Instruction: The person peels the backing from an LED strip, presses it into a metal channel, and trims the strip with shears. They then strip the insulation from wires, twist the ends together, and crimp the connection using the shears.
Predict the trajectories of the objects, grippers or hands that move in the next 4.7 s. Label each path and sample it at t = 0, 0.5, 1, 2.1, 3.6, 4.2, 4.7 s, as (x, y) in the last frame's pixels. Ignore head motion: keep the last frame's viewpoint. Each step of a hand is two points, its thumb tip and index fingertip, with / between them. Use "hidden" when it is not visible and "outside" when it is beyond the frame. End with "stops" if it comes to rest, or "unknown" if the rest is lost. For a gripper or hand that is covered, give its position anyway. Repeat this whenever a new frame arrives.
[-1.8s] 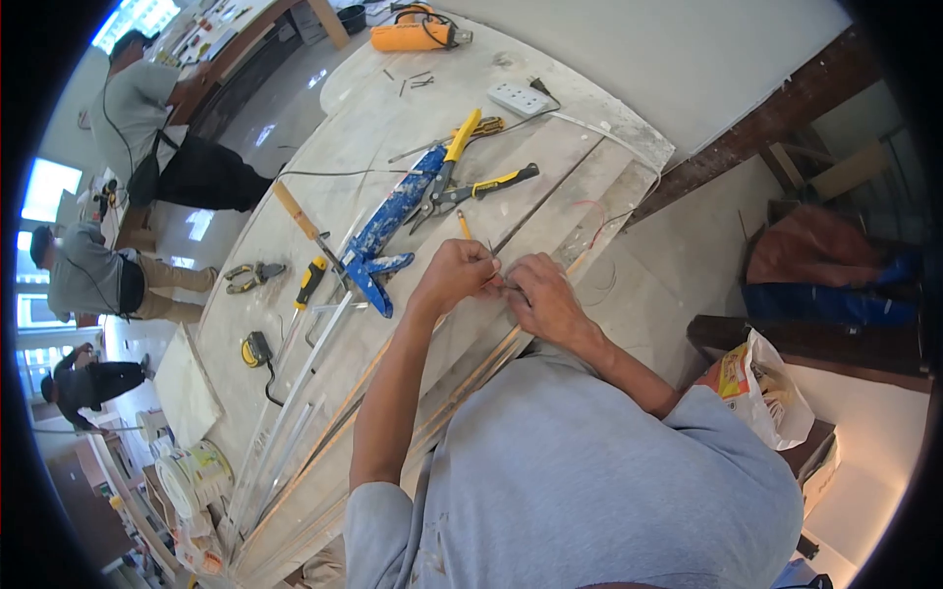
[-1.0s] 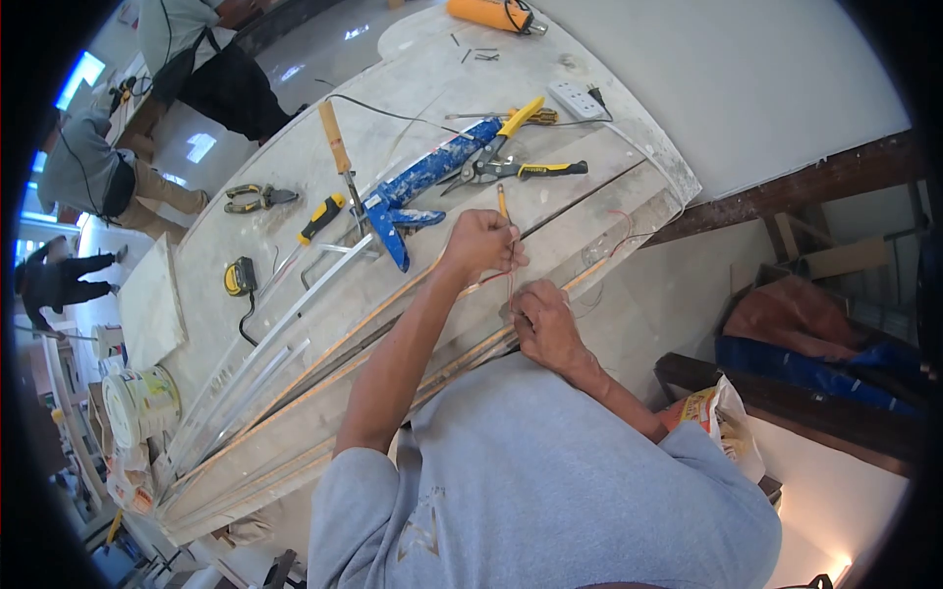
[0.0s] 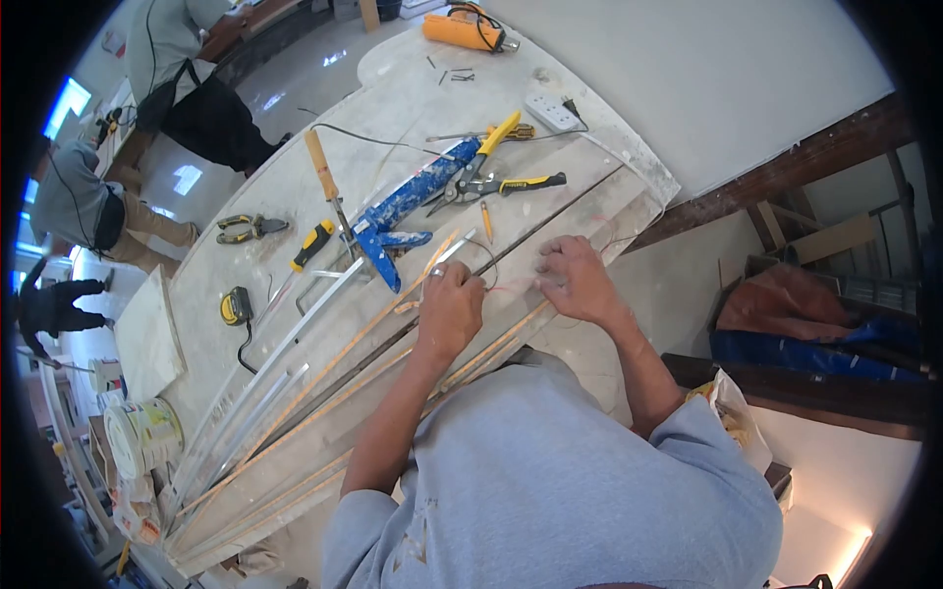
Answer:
yellow and black handled shears: (474, 183) (474, 183) (478, 178) (491, 344) (504, 332) (512, 318) (544, 247)
thin red wire: (508, 287) (503, 298) (497, 297) (496, 288) (493, 285) (488, 280) (491, 292)
long orange LED strip: (339, 395) (356, 385) (337, 386) (313, 392) (305, 392) (310, 385) (306, 397)
left hand: (482, 290)/(480, 283) (482, 291)/(481, 286) (454, 282)/(470, 252) (471, 274)/(472, 273) (464, 269)/(469, 269) (463, 271)/(468, 271) (442, 283)/(462, 258)
right hand: (542, 279)/(544, 266) (526, 194)/(486, 148) (530, 173)/(472, 151) (487, 403)/(498, 366) (505, 392)/(508, 356) (538, 373)/(537, 336) (567, 301)/(565, 262)

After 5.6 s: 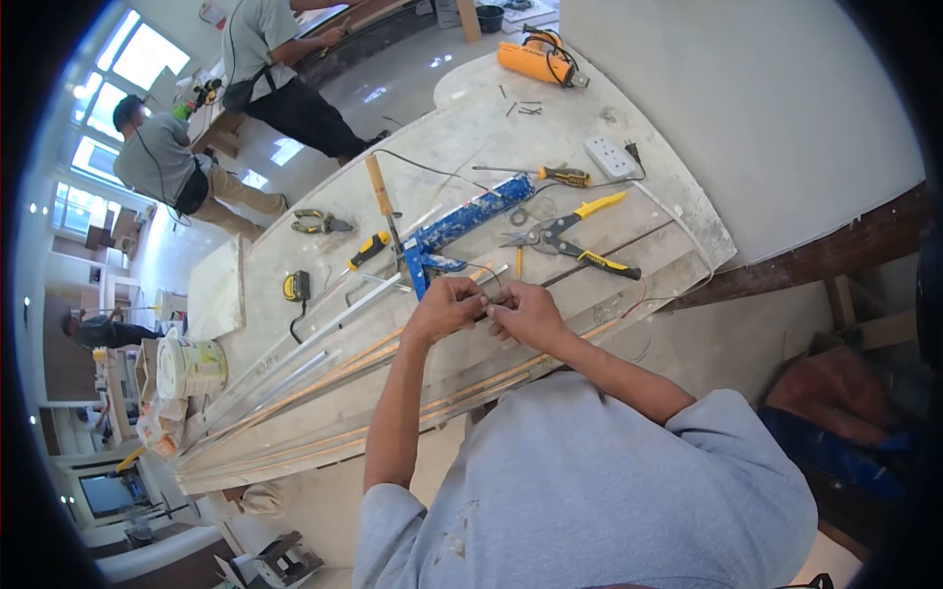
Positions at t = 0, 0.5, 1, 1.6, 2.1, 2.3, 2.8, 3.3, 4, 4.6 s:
thin red wire: (489, 302) (483, 310) (479, 313) (478, 319) (485, 316) (488, 314) (517, 335) (522, 316) (517, 323) (485, 332)
long orange LED strip: (336, 374) (328, 375) (339, 377) (344, 378) (346, 379) (347, 374) (344, 378) (353, 392) (316, 412) (316, 412)
left hand: (486, 296)/(483, 304) (482, 297)/(479, 305) (480, 299)/(476, 309) (476, 301)/(475, 311) (471, 298)/(475, 300) (465, 319)/(482, 290) (437, 347)/(436, 322) (435, 363)/(440, 353) (502, 333)/(495, 318) (458, 304)/(481, 310)
right hand: (488, 308)/(494, 306) (483, 308)/(488, 312) (478, 313)/(486, 319) (480, 326)/(484, 323) (483, 325)/(483, 320) (484, 321)/(486, 316) (538, 306)/(541, 299) (523, 328)/(534, 323) (527, 349)/(534, 345) (495, 334)/(507, 329)

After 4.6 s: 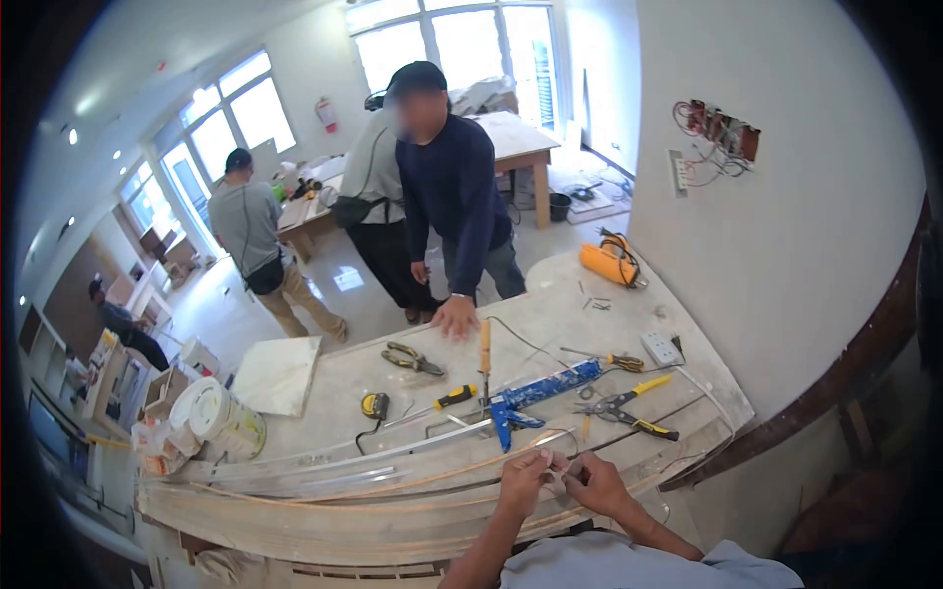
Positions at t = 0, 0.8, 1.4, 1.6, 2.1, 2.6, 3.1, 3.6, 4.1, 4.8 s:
thin red wire: (560, 471) (504, 498) (548, 490) (549, 489) (608, 463) (658, 435) (662, 415) (686, 424) (682, 442) (683, 446)
long orange LED strip: (354, 502) (354, 502) (330, 517) (315, 516) (143, 460) (430, 489) (421, 521) (422, 521) (432, 514) (504, 485)
left hand: (545, 446)/(561, 454) (488, 502)/(480, 487) (306, 497)/(302, 510) (298, 507)/(299, 516) (170, 479)/(168, 476) (398, 500)/(402, 496) (395, 525)/(388, 522) (391, 527)/(386, 519) (373, 525)/(375, 506) (594, 464)/(594, 457)
right hand: (566, 475)/(577, 471) (496, 504)/(490, 499) (541, 495)/(543, 494) (543, 493)/(547, 494) (548, 480)/(549, 470) (653, 431)/(654, 428) (664, 408)/(669, 404) (695, 407)/(692, 411) (680, 443)/(682, 439) (668, 448)/(670, 442)

